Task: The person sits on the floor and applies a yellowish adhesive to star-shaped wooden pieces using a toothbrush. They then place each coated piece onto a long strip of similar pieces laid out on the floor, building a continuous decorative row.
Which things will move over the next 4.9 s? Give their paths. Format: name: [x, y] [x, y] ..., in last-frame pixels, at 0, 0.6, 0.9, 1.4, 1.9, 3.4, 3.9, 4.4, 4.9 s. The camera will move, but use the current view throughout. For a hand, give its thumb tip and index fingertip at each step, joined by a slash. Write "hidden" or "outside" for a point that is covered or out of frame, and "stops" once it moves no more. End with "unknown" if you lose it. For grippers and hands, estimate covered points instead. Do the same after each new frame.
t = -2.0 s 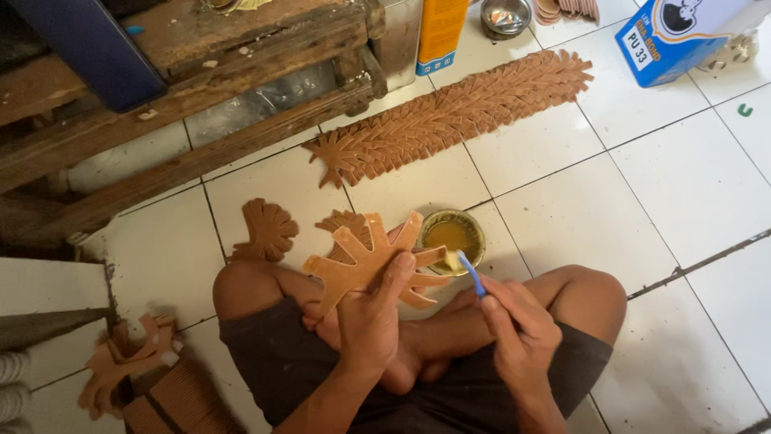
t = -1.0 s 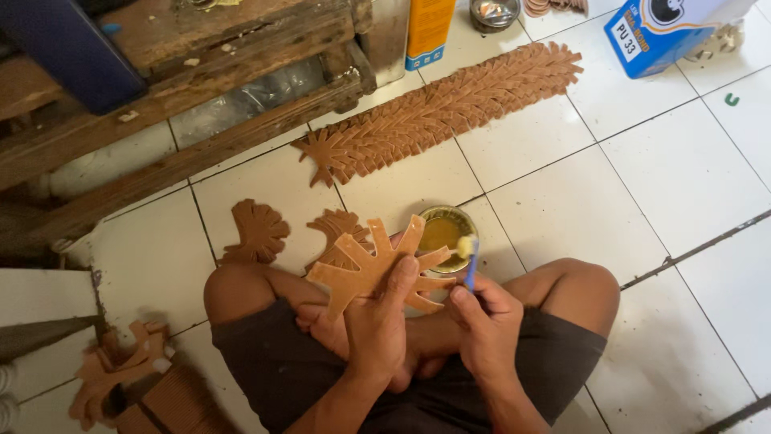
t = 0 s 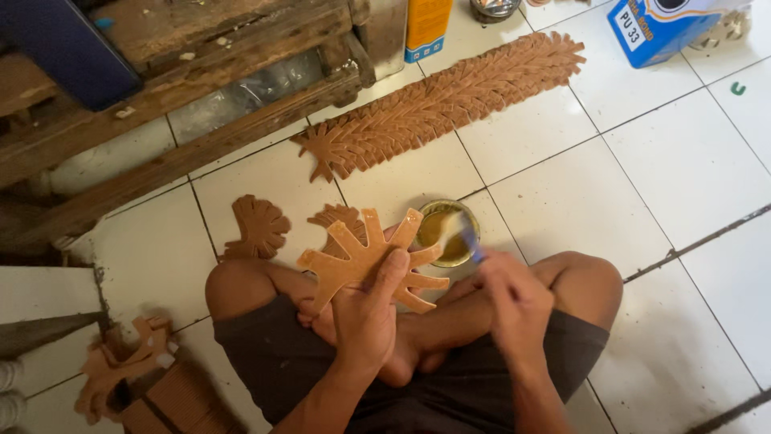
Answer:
blue toothbrush: [472, 246] [545, 247] [479, 265] [475, 245] [478, 238] [452, 259] [521, 235] [521, 232] [517, 230]
tan star-shaped cutout: [364, 262] [351, 258] [352, 248] [351, 247] [344, 240] [348, 230] [338, 228] [289, 203] [300, 159]
left hand: [393, 258]/[393, 234] [392, 259]/[400, 248] [393, 249]/[402, 235] [392, 246]/[399, 231] [382, 240]/[386, 226] [388, 235]/[395, 220] [380, 238]/[385, 236] [298, 214]/[299, 220] [306, 162]/[309, 169]
right hand: [494, 273]/[491, 259] [558, 258]/[547, 239] [491, 289]/[486, 276] [488, 267]/[489, 252] [482, 261]/[479, 247] [468, 281]/[467, 263] [529, 248]/[521, 237] [525, 239]/[516, 234] [519, 243]/[512, 239]

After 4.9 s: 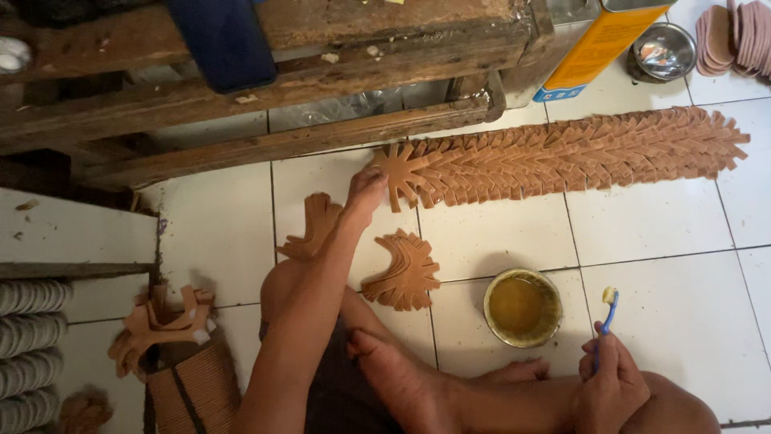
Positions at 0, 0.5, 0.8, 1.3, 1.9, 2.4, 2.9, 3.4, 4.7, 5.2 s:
blue toothbrush: [607, 321] [600, 321] [598, 321] [592, 319] [590, 295] [587, 280] [603, 282] [605, 284] [578, 318] [721, 351]
small stack of tan star-shaped cutouts: [316, 225] [316, 225] [316, 225] [316, 225] [316, 225] [320, 218] [323, 204] [289, 293] [273, 307] [301, 304]
left hand: [393, 166]/[393, 174] [390, 166]/[392, 169] [392, 168]/[392, 176] [391, 165]/[393, 168] [394, 254]/[379, 238] [351, 207]/[333, 189] [355, 198]/[348, 176] [322, 287]/[315, 270] [333, 289]/[327, 266] [298, 315]/[275, 278]
right hand: [607, 337]/[597, 327] [602, 335]/[594, 326] [601, 337]/[593, 326] [595, 334]/[587, 324] [577, 300]/[570, 290] [574, 278]/[569, 267] [590, 284]/[581, 272] [586, 291]/[578, 279] [582, 331]/[583, 313] [732, 380]/[734, 360]

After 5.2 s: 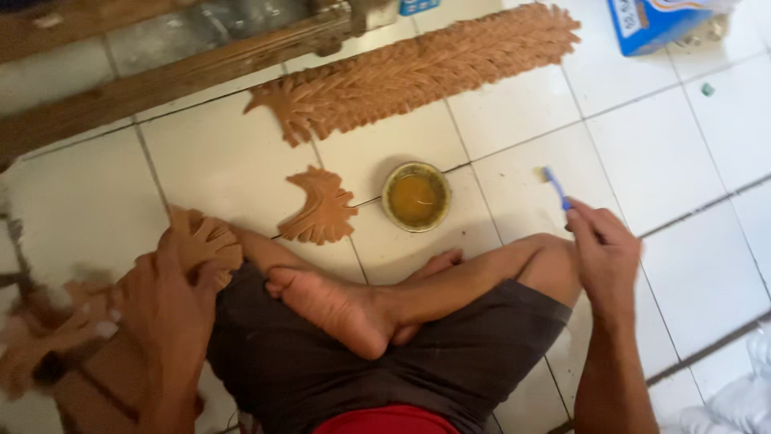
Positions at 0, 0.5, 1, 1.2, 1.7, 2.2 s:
blue toothbrush: [563, 197] [493, 249] [423, 265] [434, 258] [427, 234] [422, 198]
tan star-shaped cutout: [202, 241] [347, 299] [354, 321] [353, 319] [358, 328] [349, 301]
left hand: [205, 276]/[166, 245] [329, 285]/[335, 268] [350, 299]/[370, 258] [351, 294]/[368, 255] [358, 308]/[380, 276] [340, 284]/[351, 271]
right hand: [572, 216]/[572, 201] [502, 263]/[490, 246] [440, 278]/[436, 255] [442, 272]/[438, 250] [445, 258]/[441, 240] [436, 210]/[429, 199]

